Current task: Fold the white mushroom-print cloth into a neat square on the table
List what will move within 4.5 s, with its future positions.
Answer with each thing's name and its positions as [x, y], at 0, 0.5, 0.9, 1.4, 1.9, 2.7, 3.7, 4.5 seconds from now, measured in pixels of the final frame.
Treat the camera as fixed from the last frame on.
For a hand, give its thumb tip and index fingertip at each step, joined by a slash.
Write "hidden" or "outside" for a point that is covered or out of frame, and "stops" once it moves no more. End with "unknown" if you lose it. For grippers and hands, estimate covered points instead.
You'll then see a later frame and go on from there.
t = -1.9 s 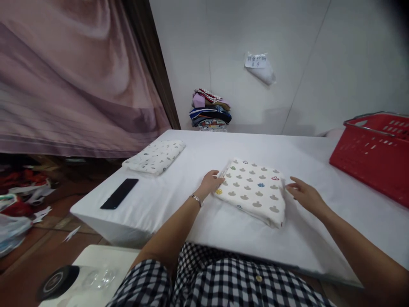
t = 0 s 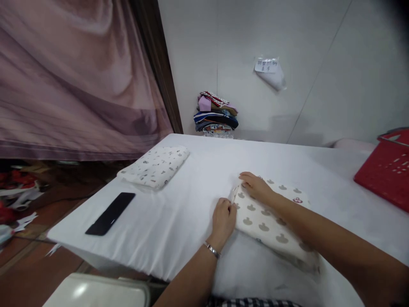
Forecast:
white mushroom-print cloth: [273, 217] [273, 218] [274, 217] [272, 215] [275, 214] [275, 214] [277, 201] [283, 207]
left hand: [233, 204]/[233, 213] [230, 205]/[231, 209] [248, 217]/[241, 199] stops
right hand: [244, 184]/[237, 179] [235, 197]/[233, 184] [239, 194]/[236, 180] [242, 188]/[239, 178] [241, 201]/[238, 188] [290, 220]/[281, 208] [317, 204]/[318, 195] [320, 236]/[325, 214]

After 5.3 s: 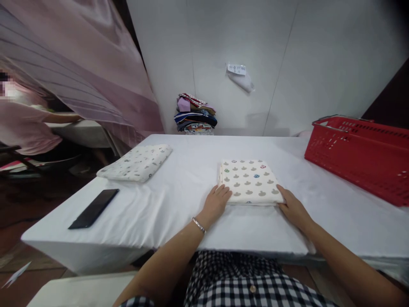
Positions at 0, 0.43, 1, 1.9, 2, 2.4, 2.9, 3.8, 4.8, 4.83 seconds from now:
left hand: [224, 198]/[233, 193] [222, 201]/[233, 193] [221, 202]/[233, 193] [224, 204]/[234, 194] [225, 205]/[234, 193] [233, 198]/[236, 192] [230, 195]/[235, 193] [237, 174]/[231, 166] [226, 174]/[218, 169] [226, 175]/[218, 170]
right hand: [280, 202]/[277, 185] [275, 198]/[271, 181] [248, 186]/[246, 181] [222, 173]/[225, 177] [223, 174]/[225, 178] [226, 176]/[224, 179] [220, 173]/[219, 165] [238, 169]/[236, 162] [271, 179]/[276, 174] [271, 179]/[276, 174]

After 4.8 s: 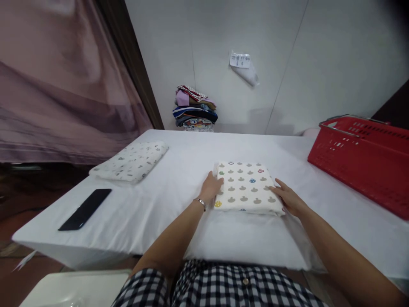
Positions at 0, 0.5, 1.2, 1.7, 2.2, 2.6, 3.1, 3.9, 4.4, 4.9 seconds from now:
white mushroom-print cloth: [247, 187] [254, 184] [257, 185] [256, 185] stops
left hand: [222, 179]/[214, 173] [229, 184]/[221, 180] [233, 187]/[229, 185] [227, 178]/[226, 178] [226, 179]/[227, 179] stops
right hand: [269, 186]/[275, 179] [271, 181]/[276, 171] [238, 194]/[235, 182] [230, 185]/[234, 184] [232, 184]/[232, 187] [230, 187]/[231, 190] [231, 185]/[232, 188] [231, 186]/[232, 188] [231, 185]/[232, 187] [229, 187]/[229, 190]

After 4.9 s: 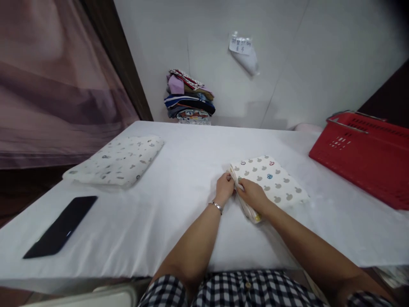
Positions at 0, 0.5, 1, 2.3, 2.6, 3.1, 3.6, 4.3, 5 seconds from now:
white mushroom-print cloth: [266, 184] [265, 185] [261, 187] [257, 183] [258, 184] [262, 183] [264, 183] [267, 185] [270, 185]
left hand: [232, 180]/[234, 176] [235, 176]/[233, 177] [236, 176]/[235, 177] [235, 175]/[231, 168] [235, 175]/[231, 167] [235, 175]/[228, 167] [261, 218]/[258, 197] [257, 219]/[257, 200] [249, 218]/[262, 202]
right hand: [239, 187]/[240, 190] [238, 198]/[238, 197] [236, 166]/[230, 162] [262, 171]/[262, 161] [279, 169]/[280, 164] [294, 178]/[288, 181] [296, 197]/[298, 181] [300, 199]/[296, 185] [301, 183]/[292, 178]

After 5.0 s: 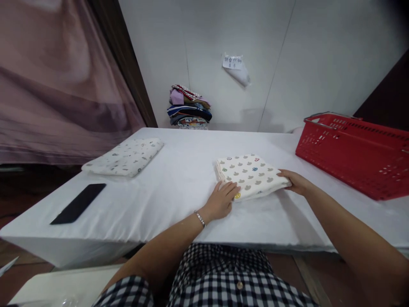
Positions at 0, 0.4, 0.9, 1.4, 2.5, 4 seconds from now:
white mushroom-print cloth: [250, 176] [251, 176] [247, 177] [250, 173] [241, 185] [241, 185]
left hand: [229, 203]/[240, 189] [233, 200]/[242, 190] [225, 197]/[241, 192] [232, 180]/[241, 171] [216, 164]/[215, 165] [214, 200]/[210, 203]
right hand: [277, 174]/[272, 172] [277, 176]/[275, 172] [282, 198]/[271, 183] [280, 190]/[272, 174] [246, 159]/[245, 155] [225, 207]/[220, 196]

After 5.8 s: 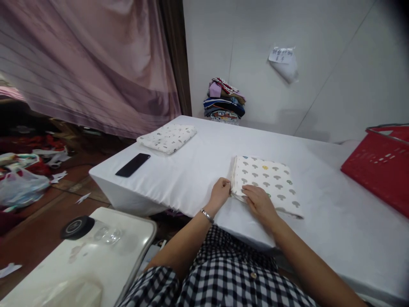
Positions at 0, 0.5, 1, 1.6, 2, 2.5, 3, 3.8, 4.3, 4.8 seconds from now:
left hand: [230, 184]/[230, 184] [233, 184]/[231, 185] [233, 182]/[230, 183] [238, 185]/[232, 181] [238, 185]/[232, 181] [238, 187]/[232, 183] [239, 186]/[233, 183] [235, 162]/[237, 163] [237, 160]/[237, 164] [234, 158]/[236, 161]
right hand: [247, 197]/[240, 194] [276, 197]/[274, 187] [287, 212]/[284, 196] [294, 209]/[286, 196] [299, 213]/[291, 199] [266, 190]/[264, 174] [257, 187]/[258, 180] [240, 163]/[238, 164] [235, 165]/[238, 166] [236, 166]/[238, 167]

